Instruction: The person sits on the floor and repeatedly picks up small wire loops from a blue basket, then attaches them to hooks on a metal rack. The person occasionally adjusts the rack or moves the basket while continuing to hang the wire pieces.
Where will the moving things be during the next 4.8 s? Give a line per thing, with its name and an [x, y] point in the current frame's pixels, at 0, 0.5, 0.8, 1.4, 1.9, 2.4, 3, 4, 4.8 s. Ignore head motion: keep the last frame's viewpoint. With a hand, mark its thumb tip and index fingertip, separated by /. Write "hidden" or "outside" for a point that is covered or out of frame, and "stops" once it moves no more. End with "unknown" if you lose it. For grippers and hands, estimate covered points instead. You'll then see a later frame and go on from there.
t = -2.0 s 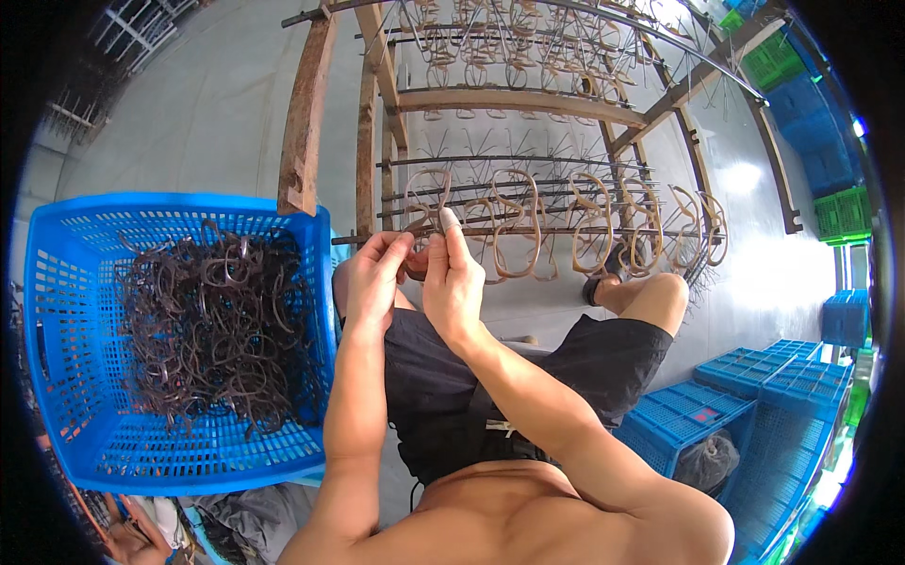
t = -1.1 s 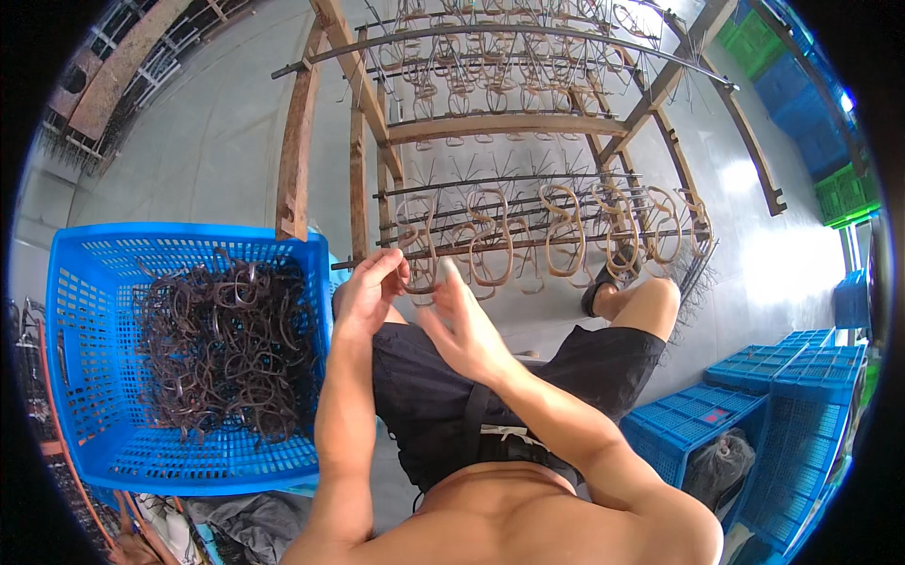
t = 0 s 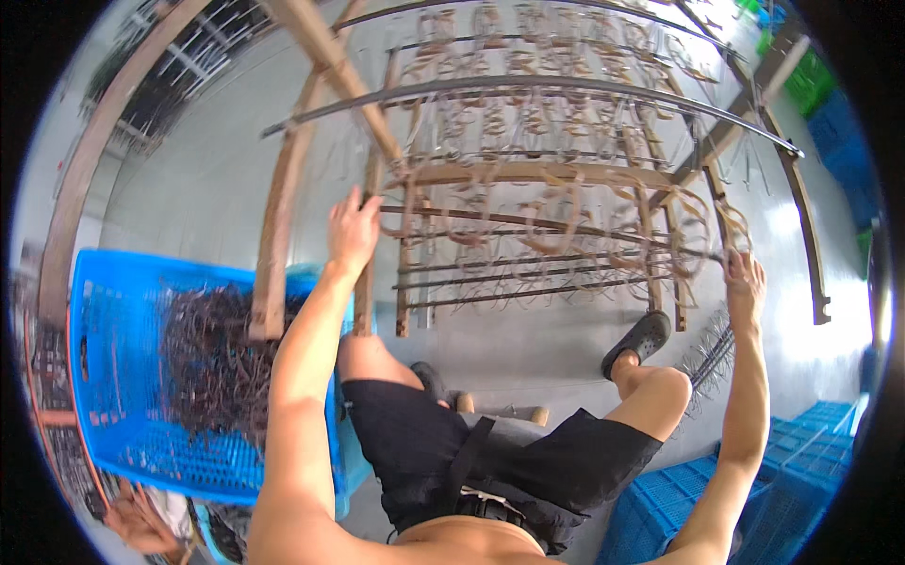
metal hook rod loaded with eyeglass frames: [559, 226] [573, 194] [561, 168] stops
dark metal rod with wire hooks: [544, 81] [544, 81] [544, 81] [566, 89] [562, 91] [606, 360] [564, 301] [572, 298] [566, 306]
brown eyeglass frame: [410, 226] [408, 190] [421, 182] stops
left hand: [375, 218]/[377, 202] [374, 206]/[373, 185] [344, 201]/[334, 187] [335, 141]/[341, 143] [333, 133]/[334, 130] [477, 365]/[477, 345] [435, 323]/[434, 315] [314, 402]/[313, 376] [380, 408]/[375, 404]
right hand: [729, 271]/[736, 253] [705, 205]/[712, 195] [761, 194]/[757, 180] [757, 109]/[751, 113] [792, 148]/[779, 144] [843, 393]/[842, 369] [760, 308]/[751, 305] [725, 298]/[712, 305] [403, 423]/[398, 401]

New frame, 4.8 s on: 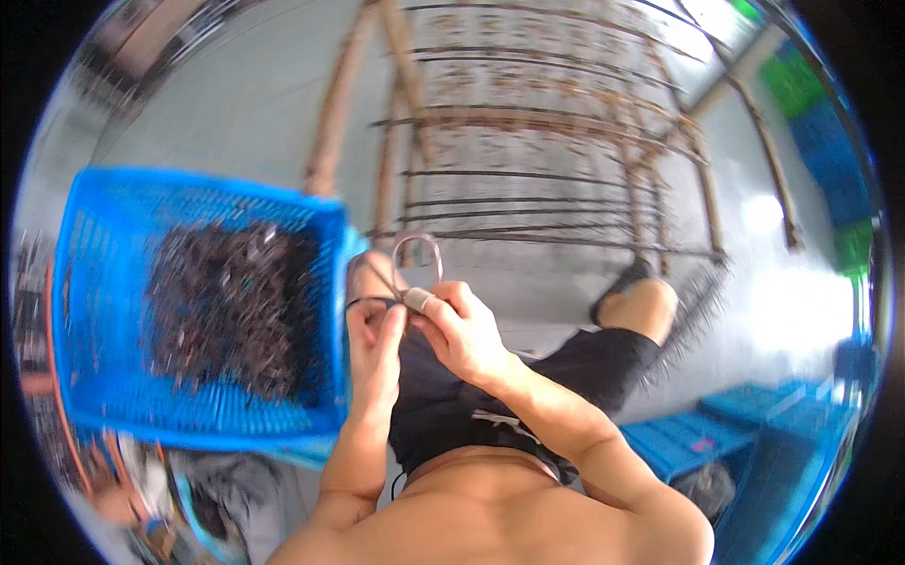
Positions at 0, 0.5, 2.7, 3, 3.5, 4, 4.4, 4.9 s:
brown eyeglass frame: [416, 275] [730, 251] [704, 239] stops
brown eyeglass frame: [371, 287] [535, 337] [580, 306] [575, 284] [665, 219] [666, 221] [656, 220] [669, 225]
left hand: [393, 314]/[385, 312] [520, 337]/[525, 349] [577, 308]/[582, 300] [559, 284]/[565, 268] [284, 297]/[266, 296] [287, 286]/[281, 296] [293, 298]/[281, 291] [294, 304]/[283, 295]
right hand: [417, 328]/[416, 298] [735, 263]/[729, 260] [668, 275]/[680, 263] [610, 269]/[593, 273] [686, 231]/[678, 228] [683, 231]/[673, 229] [666, 229]/[659, 229] [683, 230]/[674, 227]

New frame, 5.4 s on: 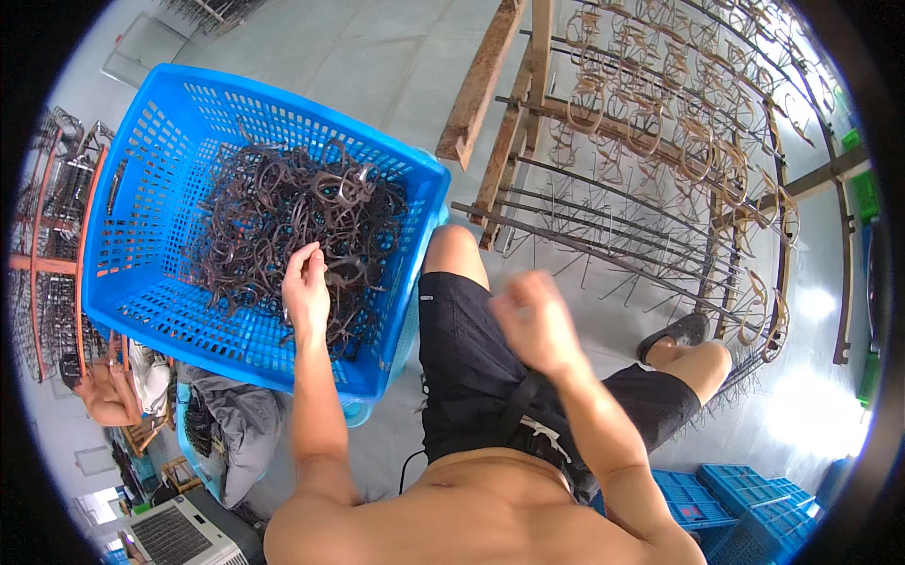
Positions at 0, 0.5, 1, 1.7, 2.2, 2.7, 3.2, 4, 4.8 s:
brown eyeglass frame: [334, 268] [481, 333] [636, 320] [727, 284] [728, 280] [716, 274] [713, 276] [722, 293] [722, 293]
brown eyeglass frame: hidden hidden hidden [382, 251] [377, 245] [386, 259] [421, 245] [563, 294] [686, 258]
left hand: [318, 252]/[317, 245] [431, 291]/[444, 288] [469, 274]/[462, 274] [373, 266]/[368, 248] [383, 258]/[366, 248] [382, 253]/[376, 244] [418, 248]/[404, 242] [559, 302]/[548, 287] [356, 253]/[355, 248]
right hand: [508, 307]/[513, 282] [532, 355]/[570, 281] [647, 341]/[673, 309] [734, 299]/[726, 300] [734, 295]/[723, 298] [723, 289]/[720, 280] [720, 285]/[722, 275] [619, 319]/[642, 298] [701, 274]/[689, 276]

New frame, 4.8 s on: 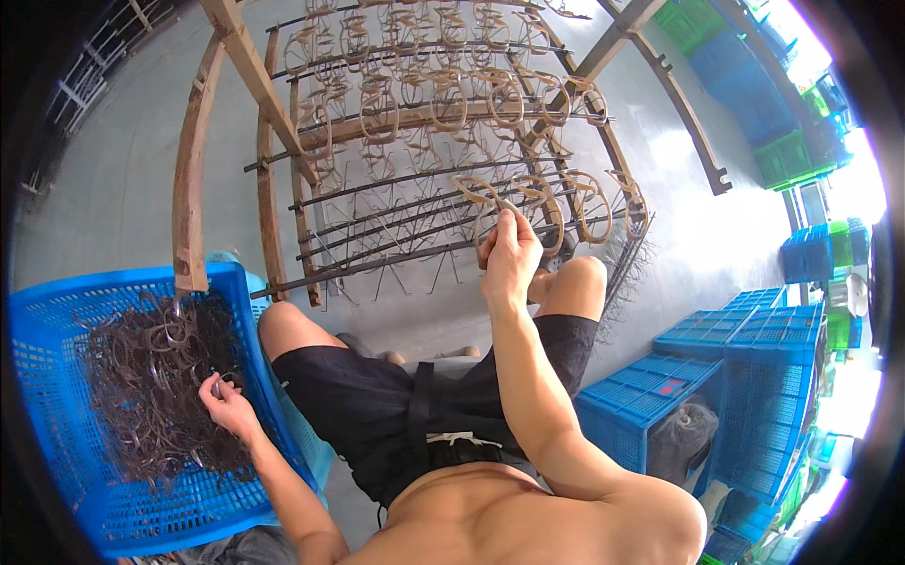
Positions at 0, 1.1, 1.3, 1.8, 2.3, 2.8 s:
brown eyeglass frame: [484, 206] [475, 208] [482, 208] [479, 225] stops
brown eyeglass frame: hidden [198, 398] [215, 397] [252, 392] [426, 236] [416, 229]
brown eyeglass frame: hidden hidden hidden [216, 400] [227, 377] [242, 373]
left hand: [216, 381]/[213, 377] [175, 391]/[178, 389] [186, 404]/[187, 398] [210, 427]/[206, 415] [264, 394]/[230, 380] [252, 385]/[233, 385]
right hand: [507, 211]/[496, 220] [489, 212]/[484, 208] [493, 214]/[484, 213] [298, 366]/[300, 322] [437, 259]/[435, 237] [436, 227]/[426, 222]

